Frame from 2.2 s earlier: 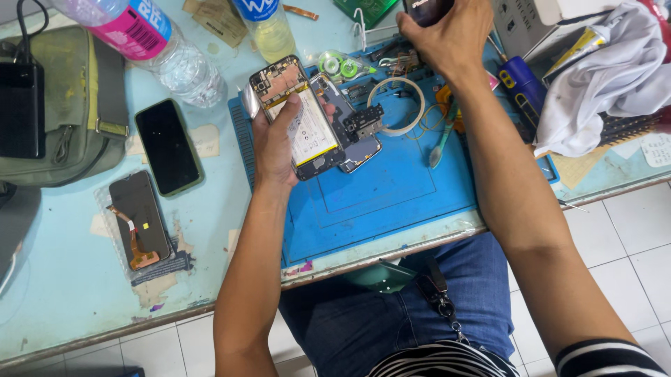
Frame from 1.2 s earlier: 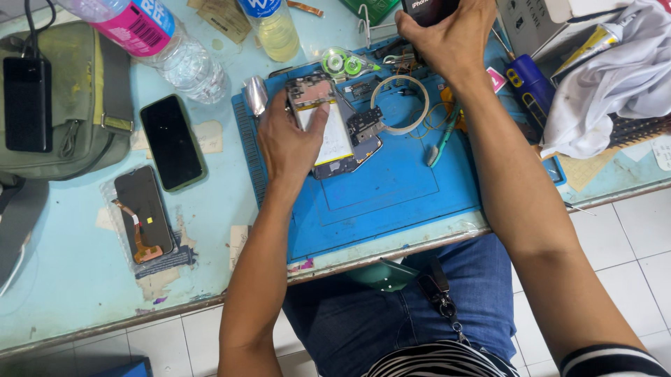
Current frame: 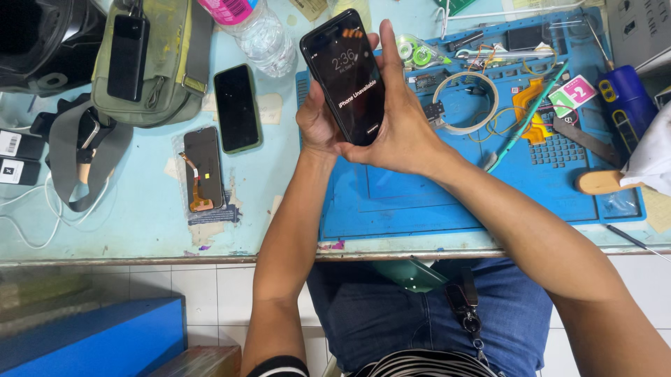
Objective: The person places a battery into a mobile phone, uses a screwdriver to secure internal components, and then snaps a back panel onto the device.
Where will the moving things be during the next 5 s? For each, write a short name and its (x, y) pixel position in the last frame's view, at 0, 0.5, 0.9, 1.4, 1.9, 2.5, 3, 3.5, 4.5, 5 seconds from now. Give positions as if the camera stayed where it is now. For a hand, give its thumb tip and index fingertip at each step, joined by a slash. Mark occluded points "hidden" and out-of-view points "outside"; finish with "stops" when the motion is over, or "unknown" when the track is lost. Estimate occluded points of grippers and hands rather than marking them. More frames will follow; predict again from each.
black iPhone: (344, 78) (347, 78) (349, 76) (325, 79) (314, 79) (319, 83) (370, 105) (372, 105) (365, 103) (468, 19)
left hand: (312, 87)/(357, 35) (315, 82)/(354, 36) (312, 73)/(356, 39) (282, 67)/(331, 27) (274, 68)/(326, 33) (282, 68)/(332, 30) (335, 80)/(396, 66) (338, 76)/(395, 65) (325, 73)/(386, 55) (368, 76)/(349, 54)
right hand: (340, 148)/(398, 23) (338, 148)/(403, 28) (335, 154)/(400, 26) (346, 157)/(365, 41) (351, 149)/(358, 47) (375, 93)/(373, 43) (420, 44)/(412, 81) (416, 45)/(410, 78) (412, 48)/(398, 68) (486, 16)/outside

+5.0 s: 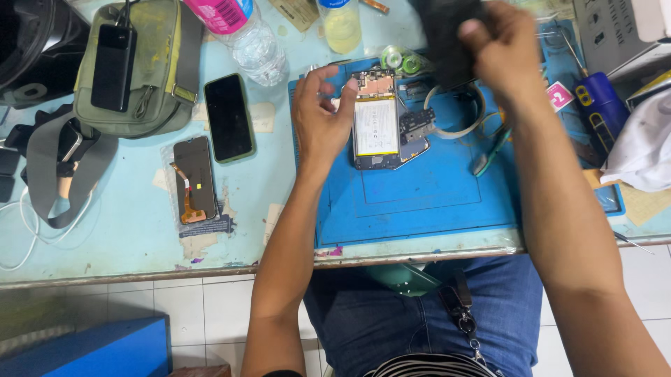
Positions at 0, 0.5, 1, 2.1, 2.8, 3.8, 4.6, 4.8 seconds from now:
opened phone with exposed white battery: (375, 119) (375, 116) (368, 113) (332, 87) (381, 115) (389, 125) stops
black iPhone: (449, 31) (506, 30) (477, 44) stops
small black motherboard cover plate: (416, 124) (416, 124) (416, 124) (410, 110) (392, 73) (391, 77) (387, 84) (387, 83)
left hand: (356, 86)/(336, 66) (375, 115)/(344, 82) (363, 107)/(351, 86) (322, 76)/(321, 64) (375, 98)/(373, 85) (369, 98)/(383, 85) stops
right hand: (463, 29)/(460, 8) (521, 37)/(542, 34) (412, 62)/(420, 63) (421, 128)/(410, 99) (403, 75)/(414, 51) (393, 100)/(397, 59) (393, 110)/(387, 73) (404, 81)/(403, 54)

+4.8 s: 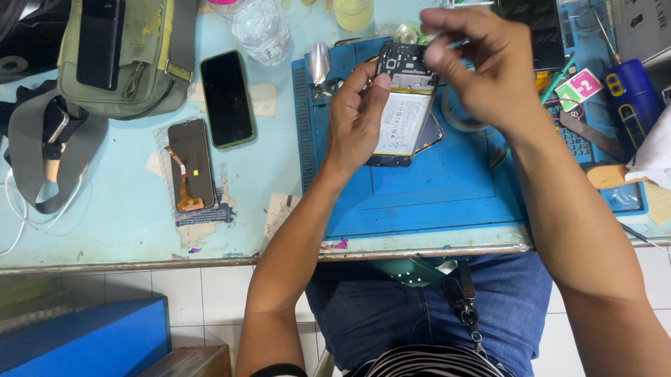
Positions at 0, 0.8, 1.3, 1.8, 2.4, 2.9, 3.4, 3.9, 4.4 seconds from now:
opened phone with exposed white battery: (401, 107) (401, 121) (392, 119) (389, 121) (294, 80) (360, 99) (360, 105) (429, 187) (421, 188)
small black motherboard cover plate: (408, 65) (400, 85) (393, 85) (386, 78) (263, 40) (353, 57) (348, 60) (435, 146) (428, 147)
gray phone back panel: (430, 131) (430, 131) (430, 131) (430, 131) (390, 103) (438, 53) (502, 16) (477, 32) (468, 28)
left hand: (386, 78)/(398, 63) (404, 89)/(403, 73) (394, 90)/(391, 85) (389, 85)/(387, 80) (261, 51)/(269, 50) (358, 65)/(354, 60) (354, 67)/(339, 54) (439, 150)/(424, 124) (433, 153)/(405, 124)
right hand: (423, 61)/(424, 28) (417, 77)/(415, 62) (417, 77)/(411, 63) (413, 71)/(407, 61) (419, 92)/(424, 90) (478, 44)/(480, 44) (549, 1)/(546, 3) (526, 27)/(520, 23) (501, 40)/(511, 24)

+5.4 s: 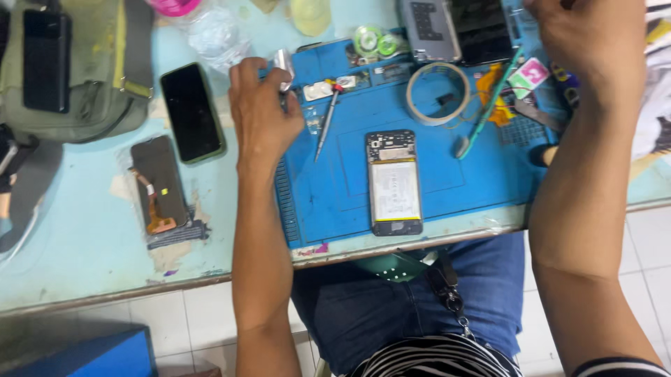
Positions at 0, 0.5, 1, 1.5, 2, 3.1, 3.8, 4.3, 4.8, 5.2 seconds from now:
gray phone back panel: (429, 23) (429, 23) (429, 23) (429, 23) (442, 26) (456, 26) (456, 26) (456, 26) (456, 26) hidden
silver screwdriver with red cap: (327, 120) (327, 120) (327, 120) (327, 120) (350, 102) (357, 41) (289, 78) (348, 61) (354, 65) (359, 64)
thin black screwdriver: (619, 212) (619, 212) (603, 203) (600, 115) hidden hidden hidden hidden hidden hidden
left hand: (290, 93)/(289, 75) (283, 64)/(278, 50) (281, 63)/(279, 52) (359, 105)/(344, 96) (344, 105)/(338, 93) (250, 48)/(259, 67) (239, 55)/(245, 57) (336, 102)/(336, 81) (341, 97)/(338, 88) (337, 102)/(334, 94)
right hand: (547, 13)/(550, 3) (608, 129)/(612, 121) (605, 199)/(613, 190) (576, 125)/(584, 109) (424, 66)/(441, 25) (382, 32)/(389, 25) (339, 59)/(345, 53) (390, 33)/(385, 40) (394, 38)/(386, 46) (395, 34)/(391, 46)

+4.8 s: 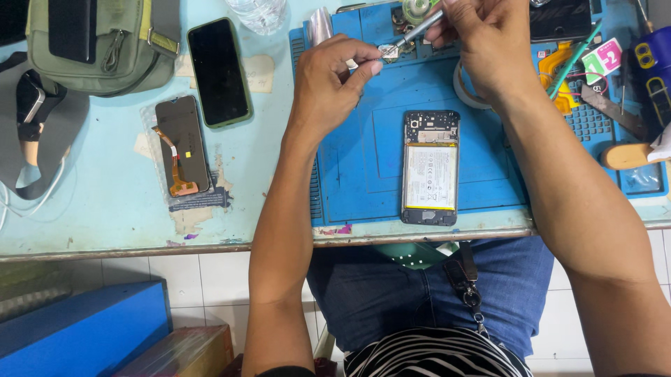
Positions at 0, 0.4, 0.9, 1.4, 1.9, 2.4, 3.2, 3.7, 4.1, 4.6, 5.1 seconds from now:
silver screwdriver with red cap: (419, 29) (424, 29) (448, 26) (454, 26) (404, 62) (418, 50) (476, 33) (462, 49) (450, 60) (452, 57) (455, 56)
left hand: (378, 65)/(376, 54) (372, 70)/(371, 61) (378, 73)/(389, 66) (351, 58)/(358, 51) (352, 63)/(358, 56) (374, 98)/(373, 83) (410, 96)/(401, 92) (388, 115)/(407, 113) (385, 115)/(406, 114) (434, 143)/(422, 91) (430, 145)/(414, 105)
right hand: outside/(438, 7) outside/(442, 7) outside/(460, 9) (464, 3)/(455, 13) (401, 45)/(400, 28) (428, 24)/(422, 37) (457, 50)/(473, 25) (429, 85)/(428, 46) (414, 102)/(409, 63) (414, 100)/(409, 62) (426, 91)/(420, 60)

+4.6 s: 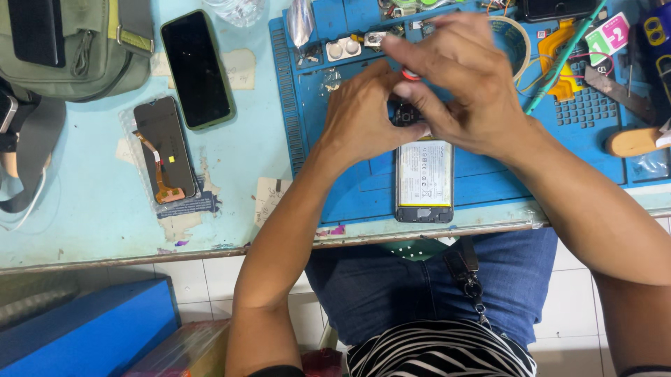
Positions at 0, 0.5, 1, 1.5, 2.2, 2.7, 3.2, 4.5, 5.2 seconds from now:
silver screwdriver with red cap: (410, 80) (408, 82) hidden hidden (441, 28) (446, 30) (450, 29) (450, 94) (439, 105)
left hand: (428, 132)/(414, 75) (425, 134)/(406, 90) (349, 50)/(348, 43) (350, 50)/(349, 46) (395, 88)/(393, 58) (407, 78)/(387, 73) (408, 73)/(389, 70) (412, 129)/(429, 130) (408, 128)/(419, 128)
right hand: (403, 89)/(395, 48) (416, 79)/(407, 45) (528, 13)/(516, 10) unknown

